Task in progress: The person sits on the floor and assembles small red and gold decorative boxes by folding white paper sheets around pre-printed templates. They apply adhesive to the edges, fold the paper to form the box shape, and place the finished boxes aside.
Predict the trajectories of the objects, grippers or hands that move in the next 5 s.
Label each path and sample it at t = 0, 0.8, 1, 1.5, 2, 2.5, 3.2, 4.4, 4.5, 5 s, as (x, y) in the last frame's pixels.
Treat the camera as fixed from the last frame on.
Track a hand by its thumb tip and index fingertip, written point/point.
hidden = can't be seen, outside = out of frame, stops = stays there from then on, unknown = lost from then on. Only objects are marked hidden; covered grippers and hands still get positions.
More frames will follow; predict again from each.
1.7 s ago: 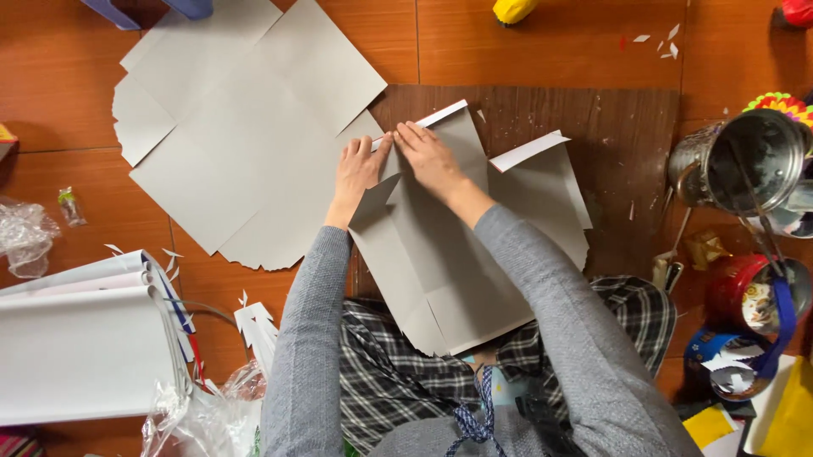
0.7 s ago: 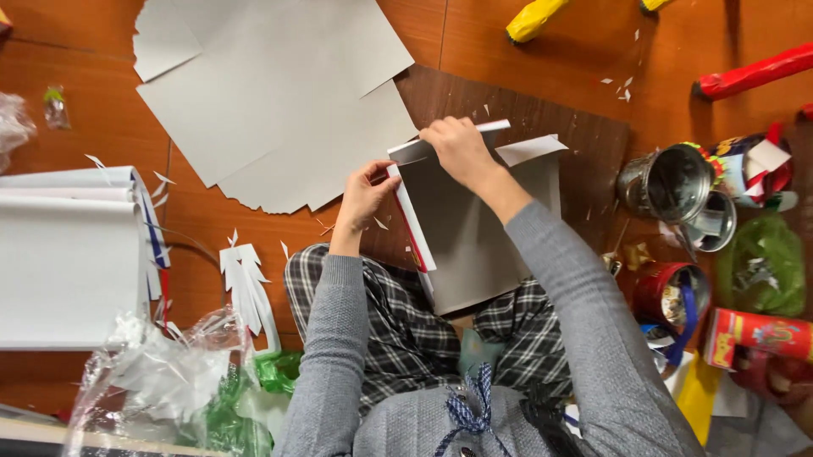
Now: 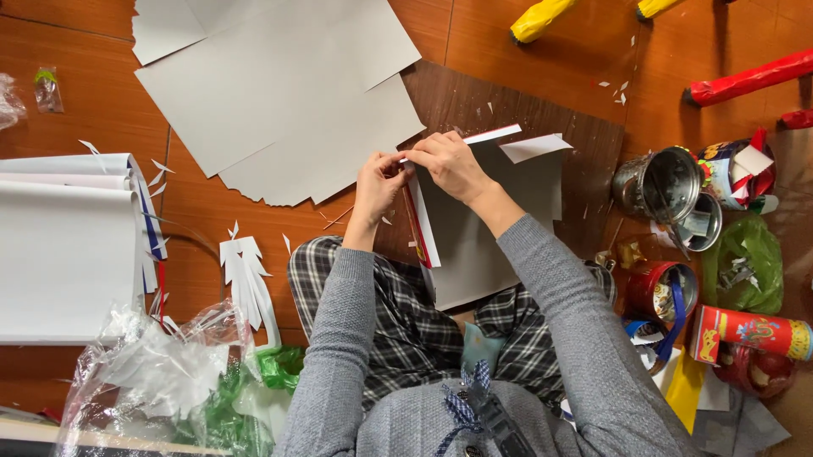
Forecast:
red and gold paper box: (483, 222) (485, 215) (490, 214) (471, 203) (469, 206) (490, 213) (490, 217) (487, 211) (484, 212) (491, 226)
small cream stapler: (603, 261) (603, 261) (603, 261) (622, 266) (623, 265) (456, 205) (416, 195) (478, 125) (468, 128) (435, 219)
left hand: (415, 170)/(407, 153) (410, 170)/(405, 152) (412, 165)/(413, 155) (393, 155)/(394, 151) (387, 166)/(387, 161) (402, 174)/(406, 167) (393, 185)/(408, 174) (452, 215)/(444, 177) (446, 214)/(437, 178) (429, 209)/(417, 170)
right hand: (424, 154)/(410, 156) (424, 164)/(413, 164) (425, 170)/(415, 165) (611, 275)/(613, 271) (621, 262)/(620, 268) (461, 205)/(455, 199) (384, 172)/(396, 181) (460, 124)/(471, 115) (450, 134)/(462, 119) (436, 216)/(433, 216)

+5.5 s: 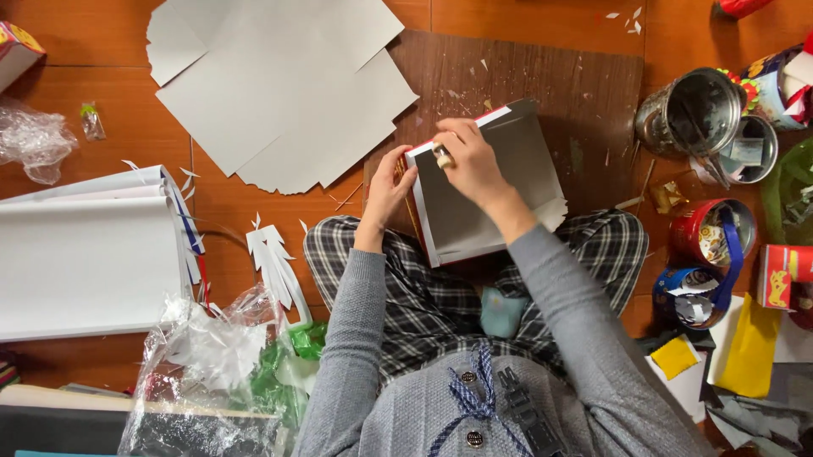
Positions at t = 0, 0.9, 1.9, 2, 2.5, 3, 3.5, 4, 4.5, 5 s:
small cream stapler: (442, 156) (425, 167) (434, 180) (432, 180) (428, 186) hidden hidden hidden hidden (558, 98)
left hand: (416, 170)/(410, 146) (420, 175)/(410, 148) (406, 160)/(410, 150) (406, 160)/(410, 150) (401, 172)/(406, 165) (438, 171)/(414, 137) (443, 171)/(422, 137) (454, 194)/(454, 167) (439, 175)/(417, 152) (443, 170)/(437, 155)
right hand: (445, 151)/(439, 148) (428, 163)/(417, 157) (420, 167)/(420, 166) (413, 163)/(416, 165) (399, 171)/(402, 175) (446, 287)/(456, 273) (449, 114)/(451, 109) (457, 108)/(456, 111) (463, 137)/(462, 140) (540, 96)/(550, 86)

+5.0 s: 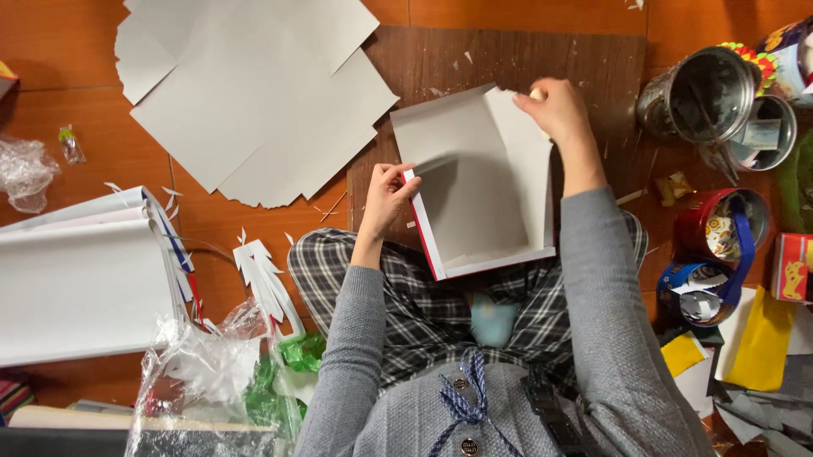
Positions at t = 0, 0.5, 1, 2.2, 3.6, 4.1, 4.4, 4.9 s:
red and gold paper box: (476, 188) (472, 204) (472, 204) (474, 221) stops
small cream stapler: (537, 95) (525, 154) hidden hidden (536, 161) (456, 233) (427, 205) (419, 208)
left hand: (418, 180)/(413, 164) (426, 189)/(425, 178) (423, 189)/(423, 177) (417, 188)/(414, 172) (415, 181)/(418, 176) (413, 181)/(414, 175) (410, 184)/(413, 178) (398, 191)/(410, 180)
right hand: (518, 95)/(529, 83) (488, 151)/(479, 152) (464, 130)/(459, 123) (424, 181)/(434, 175) (517, 166)/(515, 146) (444, 230)/(442, 209) (419, 197)/(418, 192) (397, 184)/(402, 192)

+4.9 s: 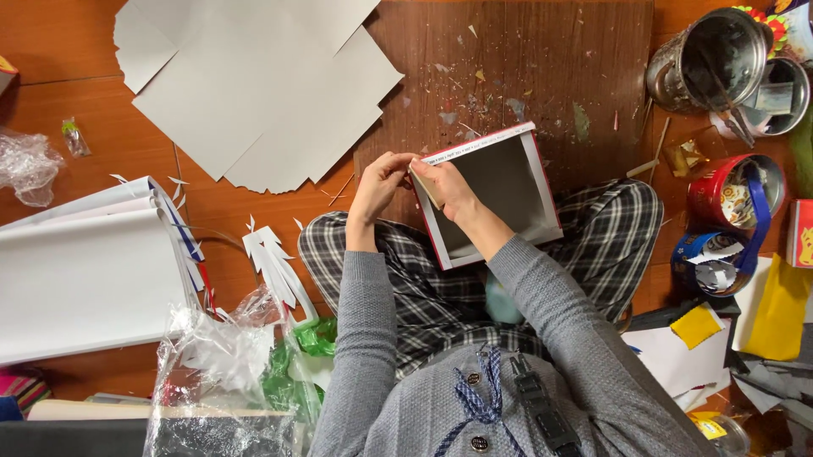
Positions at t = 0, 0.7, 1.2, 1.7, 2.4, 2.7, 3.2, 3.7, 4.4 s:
red and gold paper box: (486, 197) (479, 192) (479, 194) (481, 192) (483, 191) (482, 192) (477, 191) (479, 181) (472, 129)
small cream stapler: (427, 185) (434, 159) (439, 142) (449, 170) (436, 173) (430, 173) (557, 152) (553, 162) (558, 175)
left hand: (405, 169)/(417, 157) (418, 162)/(422, 134) (419, 161)/(423, 136) (423, 160)/(424, 142) (416, 157)/(422, 141) (407, 150)/(420, 140) (402, 179)/(400, 168) (426, 183)/(419, 168) (402, 196)/(403, 180)
right hand: (404, 161)/(408, 170) (443, 219)/(444, 221) (432, 149)/(440, 142) (449, 154)/(444, 165) (414, 151)/(421, 156) (409, 148)/(413, 151) (532, 156)/(534, 145) (532, 179)/(540, 164) (536, 190)/(537, 159)

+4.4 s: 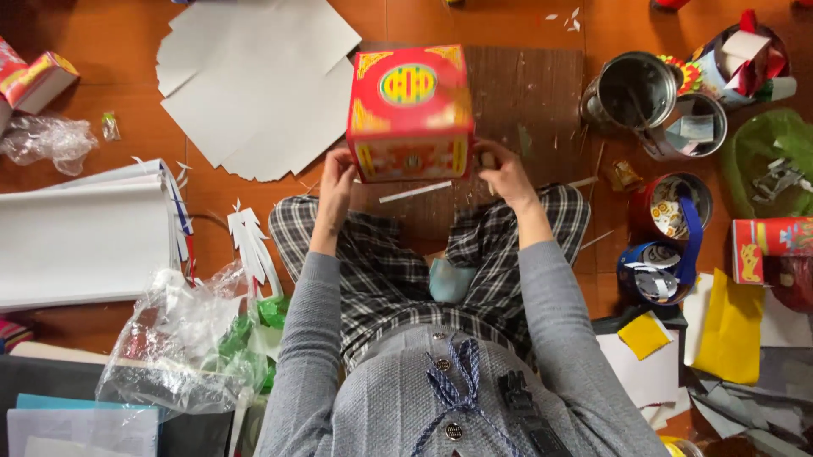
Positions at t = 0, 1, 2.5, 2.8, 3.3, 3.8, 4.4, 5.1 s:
red and gold paper box: (410, 114) (425, 176) (380, 231) (349, 228) (346, 228) (332, 218) (304, 225) (250, 253)
small cream stapler: (486, 160) hidden hidden (499, 166) (500, 174) stops
left hand: (353, 167)/(354, 153) (386, 179)/(378, 165) (337, 201)/(360, 210) (324, 221)/(332, 216) (323, 229)/(329, 216) (303, 228)/(304, 227) (260, 244)/(280, 244) (234, 278)/(250, 256)
right hand: (466, 170)/(466, 144) (467, 142)/(469, 141) (483, 150)/(482, 147) (493, 165)/(489, 164) (483, 169)/(480, 168) (477, 176)/(475, 175) stops

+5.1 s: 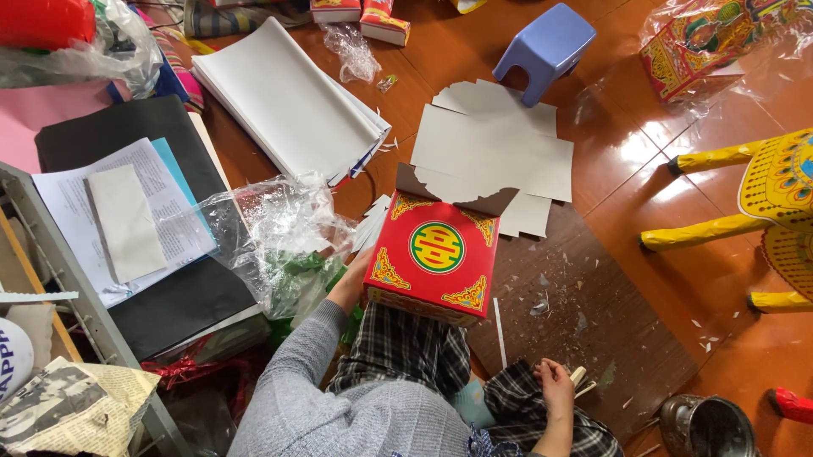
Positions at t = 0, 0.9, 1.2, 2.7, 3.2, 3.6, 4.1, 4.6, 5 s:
red and gold paper box: (436, 254) (419, 244) (411, 245) (390, 186) (232, 12) (238, 18) stops
left hand: (387, 248)/(400, 245) (381, 246)/(384, 253) (393, 238)/(401, 245) (368, 183)/(364, 161) (309, 149)/(310, 151) (397, 169)/(403, 166) (348, 83)/(328, 51) (329, 23)/outside (304, 2)/outside
right hand: (544, 360)/(541, 359) (540, 361)/(537, 360) (534, 364)/(535, 358) (532, 368)/(531, 367) (523, 366)/(524, 365) (524, 363)/(524, 363) (522, 361)/(521, 360) (523, 364)/(524, 364) (519, 366)/(520, 368)

